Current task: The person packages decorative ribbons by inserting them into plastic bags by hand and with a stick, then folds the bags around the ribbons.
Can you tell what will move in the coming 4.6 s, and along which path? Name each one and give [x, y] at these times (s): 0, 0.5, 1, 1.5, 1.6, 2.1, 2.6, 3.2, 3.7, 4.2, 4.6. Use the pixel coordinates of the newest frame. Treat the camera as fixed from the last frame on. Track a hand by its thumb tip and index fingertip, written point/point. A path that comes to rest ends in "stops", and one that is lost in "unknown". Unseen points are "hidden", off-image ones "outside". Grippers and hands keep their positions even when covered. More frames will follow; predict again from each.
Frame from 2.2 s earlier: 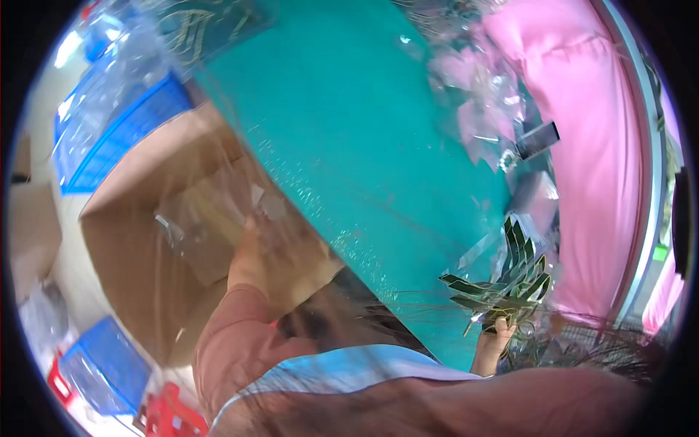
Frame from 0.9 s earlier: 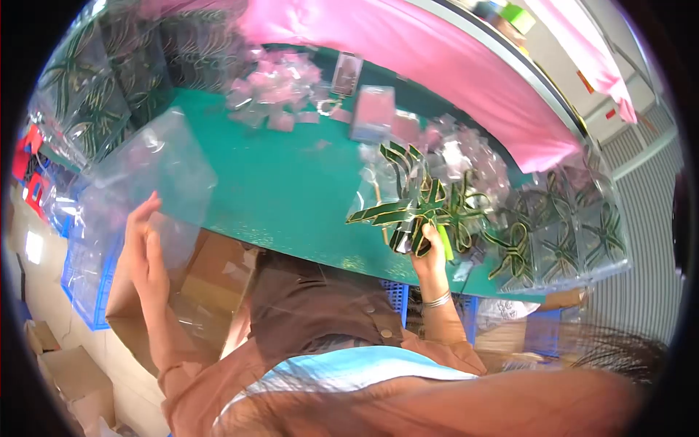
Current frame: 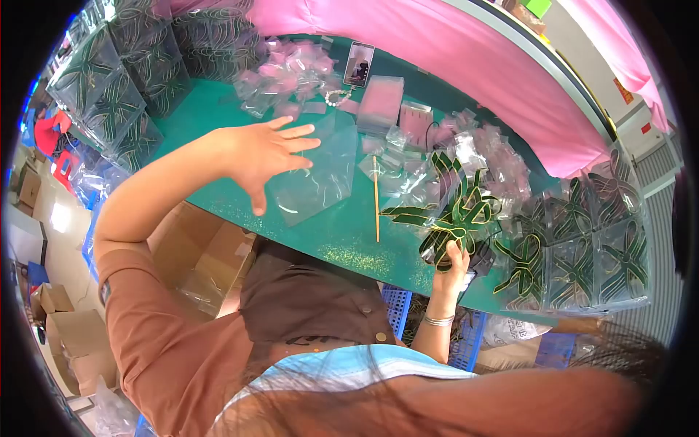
green ribbon bow with gold trim: [454, 212] [451, 207] [450, 212] [489, 213] [495, 220] [485, 204] [370, 99] [366, 110] [348, 136] [347, 147] [338, 146]
clear plastic packaging bag: [317, 172] [317, 172] [306, 164] [336, 148] [342, 142] [329, 164] [314, 175] [312, 171] [306, 171] [304, 180] [306, 179]
left hand: [269, 210]/[311, 168] [288, 166]/[300, 163] [305, 128]/[304, 123] [299, 138]/[303, 130] [299, 145]/[308, 140] [297, 166]/[308, 162] [292, 164]/[304, 157] [289, 178]/[301, 169] [288, 169]/[280, 161] [280, 172]/[269, 165] [286, 173]/[279, 165]
right hand: [460, 242]/[461, 229] [456, 233]/[456, 225] [456, 236]/[457, 226] [478, 240]/[486, 227] [483, 248]/[490, 235] [490, 234]/[492, 224] [397, 116]/[390, 109] [378, 139]/[398, 95] [383, 173]/[373, 122] [383, 179]/[372, 126] [380, 175]/[361, 123]

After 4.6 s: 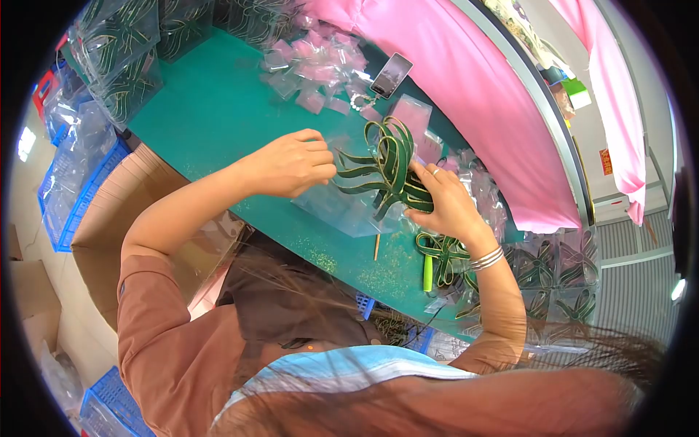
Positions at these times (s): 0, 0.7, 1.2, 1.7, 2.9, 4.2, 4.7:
green ribbon bow with gold trim: [391, 172] [401, 172] [396, 164] [387, 167] [369, 198] [336, 160] [329, 167]
clear plastic packaging bag: [343, 191] [350, 194] [365, 195] [376, 201] [360, 206] [330, 173] [329, 178]
thin wooden stick: [377, 243] [377, 243] [377, 243] [377, 243] [377, 243] [418, 227] [424, 159]
left hand: [331, 184]/[328, 173] [332, 179]/[335, 168] [337, 180]/[341, 180] [345, 186]/[359, 188] [353, 207]/[370, 179] [314, 177]/[319, 148] [315, 179]/[321, 153]
right hand: [422, 213]/[424, 160] [428, 210]/[432, 161] [429, 200]/[427, 152] [420, 201]/[414, 159] [392, 222]/[387, 183] [428, 215]/[423, 218] [435, 144]/[435, 139]

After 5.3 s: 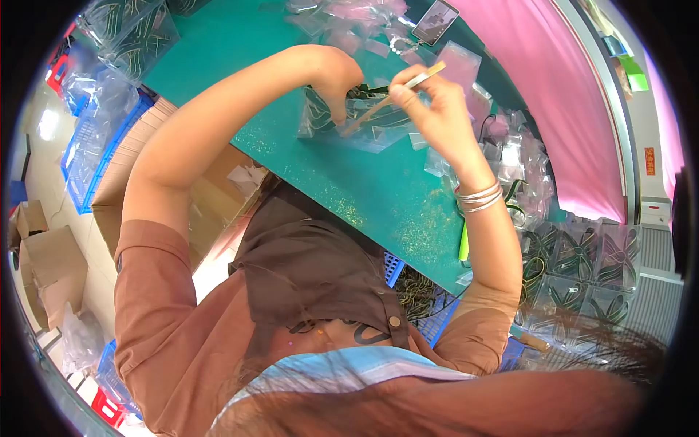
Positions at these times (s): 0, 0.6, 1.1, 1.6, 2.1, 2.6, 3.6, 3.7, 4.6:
thin wooden stick: [393, 97] [369, 106] [384, 119] [387, 116] [386, 124] [412, 112] [382, 70] [381, 68] [387, 68]
left hand: [340, 122]/[346, 91] [341, 119]/[344, 97] [340, 116]/[348, 90] [341, 116]/[346, 92] [341, 112]/[339, 94] [338, 110]/[338, 93] [338, 120]/[346, 95] [340, 122]/[346, 95] [340, 118]/[359, 83]
right hand: [404, 85]/[406, 88] [380, 81]/[393, 90] [396, 91]/[407, 97] [399, 91]/[407, 98] [392, 110]/[404, 116] [425, 96]/[431, 99] [414, 45]/[414, 52] [401, 43]/[402, 52] [394, 37]/[406, 42]

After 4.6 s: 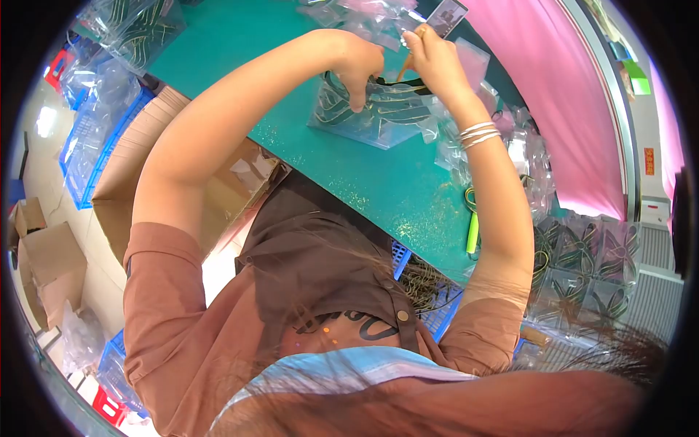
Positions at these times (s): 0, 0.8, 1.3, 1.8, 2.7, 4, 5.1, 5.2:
green ribbon bow with gold trim: [371, 101] [374, 98] [376, 99] [371, 99] [404, 96] [457, 136] [412, 110] [413, 110]
clear plastic packaging bag: [369, 114] [373, 111] [373, 112] [368, 112] [373, 122] [433, 168] [398, 115] [401, 114]
thin wooden stick: [407, 61] [478, 59] [470, 78] [395, 102] [487, 98] [451, 190] stops
left hand: [359, 108]/[376, 75] [358, 108]/[377, 73] [360, 108]/[376, 73] [359, 106]/[377, 72] [400, 125]/[384, 99] [408, 169]/[416, 154] [375, 156]/[418, 132] [381, 161]/[427, 122]
right hand: [415, 31]/[425, 37] [540, 39]/[534, 56] [549, 56]/[529, 74] [419, 82]/[424, 88] [577, 106]/[565, 103] [428, 190]/[463, 158] [463, 136]/[463, 130] [464, 154]/[459, 134]

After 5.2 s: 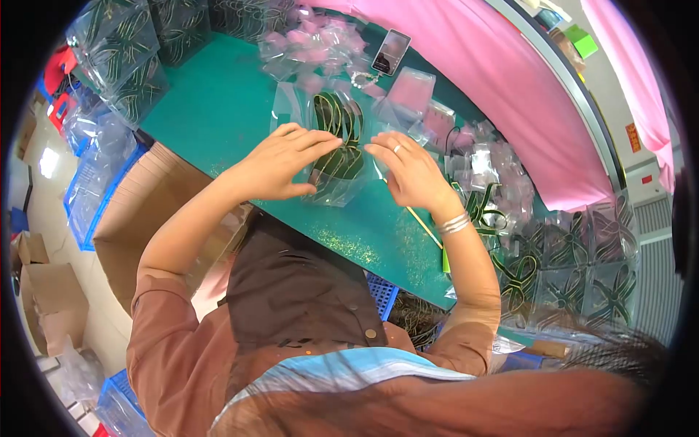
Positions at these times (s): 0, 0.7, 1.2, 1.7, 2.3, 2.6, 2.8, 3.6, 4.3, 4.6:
left hand: [319, 188]/[349, 144] [324, 195]/[347, 157] [328, 190]/[346, 157] [326, 192]/[348, 158] [328, 188]/[341, 158] [325, 190]/[340, 163] [328, 188]/[342, 166] [330, 185]/[351, 157] [325, 186]/[354, 159] [328, 182]/[356, 154]
right hand: [400, 169]/[386, 150] [359, 199]/[360, 157] [360, 166]/[357, 150] [370, 163]/[361, 154] [365, 166]/[357, 154] [355, 181]/[356, 151] [357, 182]/[354, 147] [357, 182]/[357, 158] [350, 181]/[362, 149] [344, 184]/[359, 146]

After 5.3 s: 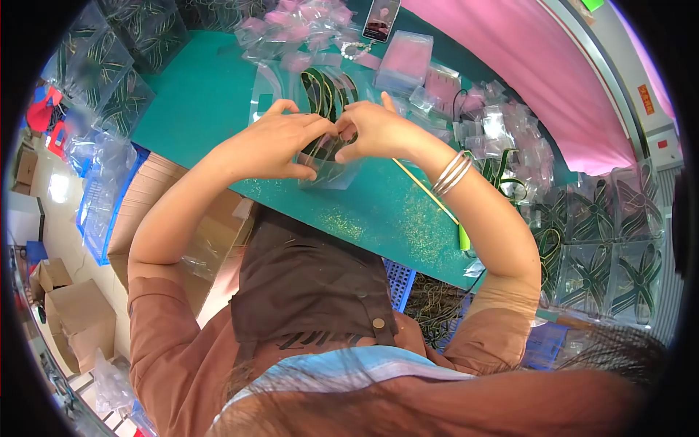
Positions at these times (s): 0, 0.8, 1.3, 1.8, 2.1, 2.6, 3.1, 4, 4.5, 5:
left hand: [319, 170]/[340, 142] [318, 175]/[330, 150] [318, 175]/[343, 154] [316, 176]/[333, 158] [318, 176]/[333, 158] [319, 184]/[330, 166] [324, 167]/[321, 155] [325, 150]/[318, 149] [310, 166]/[315, 149] [314, 168]/[315, 153]
right hand: [352, 163]/[351, 139] [350, 167]/[348, 136] [358, 158]/[346, 130] [365, 154]/[361, 150] [368, 151]/[364, 148] [372, 161]/[353, 146] [348, 175]/[353, 152] [359, 158]/[365, 174] [357, 151]/[358, 141] [343, 170]/[338, 155]

